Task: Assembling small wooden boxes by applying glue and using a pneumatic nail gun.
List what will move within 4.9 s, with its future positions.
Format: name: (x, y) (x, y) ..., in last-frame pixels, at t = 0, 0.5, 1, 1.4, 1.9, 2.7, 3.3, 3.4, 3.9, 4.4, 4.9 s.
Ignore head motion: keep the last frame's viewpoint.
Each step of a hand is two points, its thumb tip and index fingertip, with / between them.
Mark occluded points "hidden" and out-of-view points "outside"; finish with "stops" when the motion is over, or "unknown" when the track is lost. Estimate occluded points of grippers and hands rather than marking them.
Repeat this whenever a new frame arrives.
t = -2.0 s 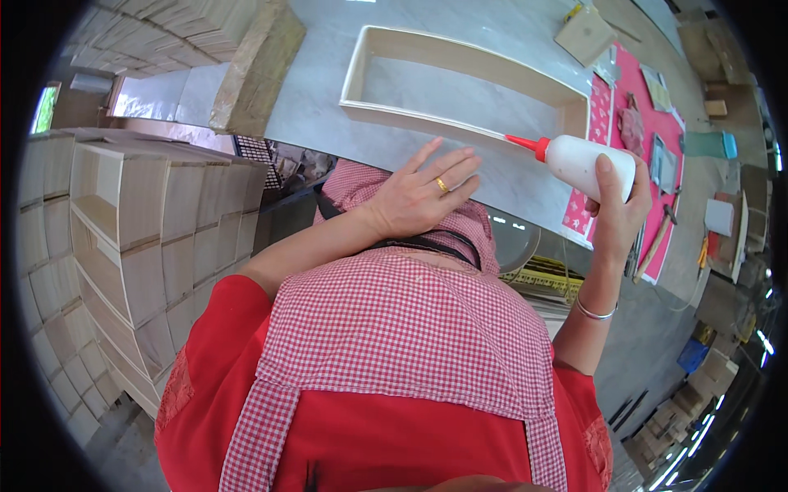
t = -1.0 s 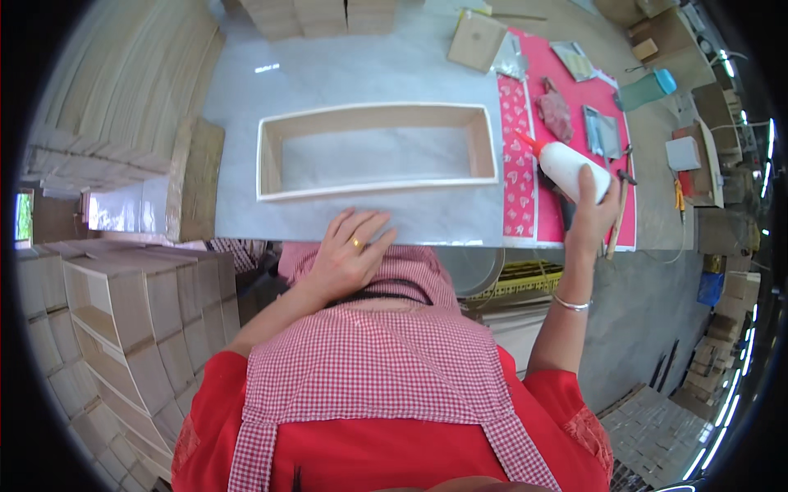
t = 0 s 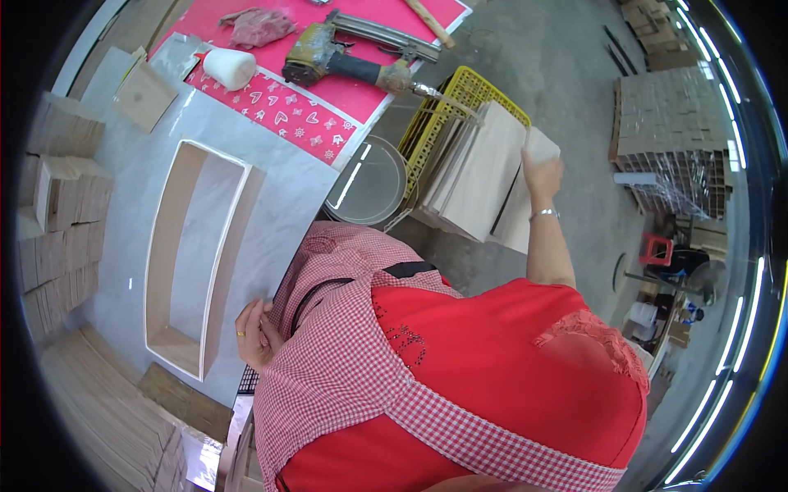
thin plywood panel: (527, 184) (529, 182) (263, 30) (183, 249) (191, 249) (203, 242) (208, 236) (207, 238) (192, 235) stops
pneumatic nail gun: (351, 57) (351, 57) (351, 57) (351, 57) (351, 57) (351, 57) (351, 57) (351, 57) (333, 51) (346, 27) (288, 103)
left hand: (260, 313)/(259, 301) (263, 313)/(256, 301) (243, 358)/(229, 363) (215, 357)/(201, 363) (211, 358)/(198, 361) (213, 366)/(201, 368) (212, 371)/(203, 372) (212, 371)/(204, 373) (206, 340)/(172, 341) (243, 201)/(194, 179) (241, 197)/(196, 171)
right hand: (520, 150)/(547, 160) (518, 186)/(545, 191) (332, 103)/(284, 23) (216, 234)/(131, 257) (220, 229)/(142, 250) (199, 202)/(149, 192) (272, 154)/(270, 144) (272, 156)/(272, 144) (343, 71)/(339, 34) (353, 57)/(355, 39) (306, 140)/(293, 102)

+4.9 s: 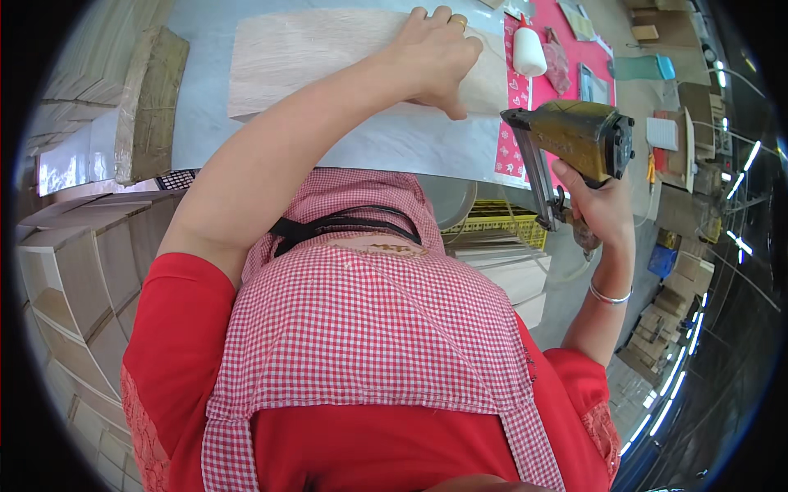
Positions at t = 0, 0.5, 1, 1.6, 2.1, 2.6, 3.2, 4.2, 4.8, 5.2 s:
rectangular wooden box frame: (357, 80) (357, 80) (357, 80) (357, 80) (357, 80) (357, 80) (376, 70) (400, 80) (400, 89) (402, 90)
thin plywood panel: (351, 49) (351, 49) (351, 49) (351, 49) (351, 49) (351, 49) (378, 57) (428, 64) (427, 76) (428, 79)
pneumatic nail gun: (573, 145) (568, 144) (536, 133) (527, 127) (487, 106) (372, 105) (375, 128) (542, 187) (545, 168) (546, 158)
left hand: (450, 105)/(458, 53) (452, 122)/(450, 56) (310, 106)/(303, 35) (326, 106)/(319, 37) (288, 115)/(283, 51) (284, 113)/(277, 52) (266, 147)/(247, 70) outside stops
right hand: (553, 166)/(565, 144) (550, 160)/(557, 166) (519, 157)/(529, 148) (504, 150)/(515, 157) (468, 144)/(487, 134) (368, 154)/(394, 131) (380, 173)/(393, 128) (522, 217)/(535, 184) (527, 197)/(541, 167) (530, 192)/(540, 162)

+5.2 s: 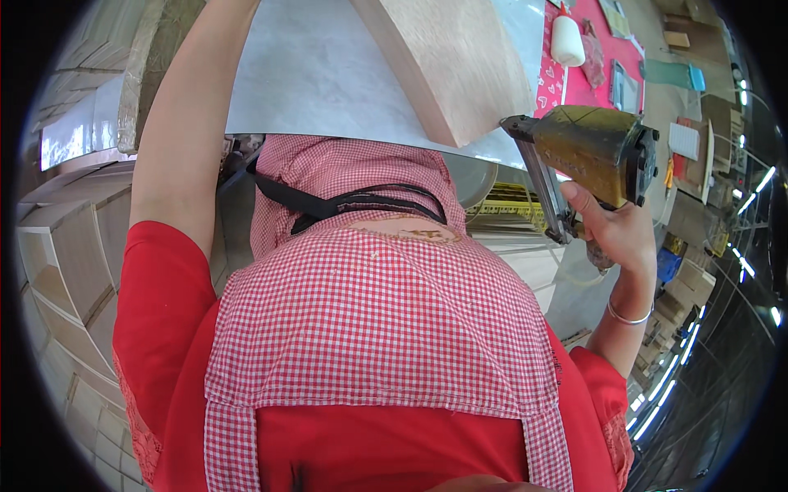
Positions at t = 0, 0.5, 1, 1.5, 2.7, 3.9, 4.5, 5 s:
rectangular wooden box frame: (431, 64) (402, 51) (438, 57) (442, 56) (410, 62) (398, 55) (386, 47) (380, 50)
thin plywood panel: (458, 55) (416, 24) (443, 29) (446, 30) (420, 45) (425, 36) (405, 12) (396, 12)
pneumatic nail gun: (584, 155) (600, 150) (624, 159) (623, 148) (581, 139) (472, 132) (438, 27) (456, 25)
left hand: outside outside (314, 127)/(293, 78) (351, 65)/(364, 9) (364, 62)/outside (366, 109)/outside (369, 113)/outside (367, 113)/outside
right hand: (563, 187)/(574, 157) (578, 170)/(592, 152) (608, 170)/(610, 173) (605, 157)/(607, 164) (544, 172)/(559, 150) (436, 188)/(463, 147) (411, 84)/(441, 64) (433, 79)/(457, 70)

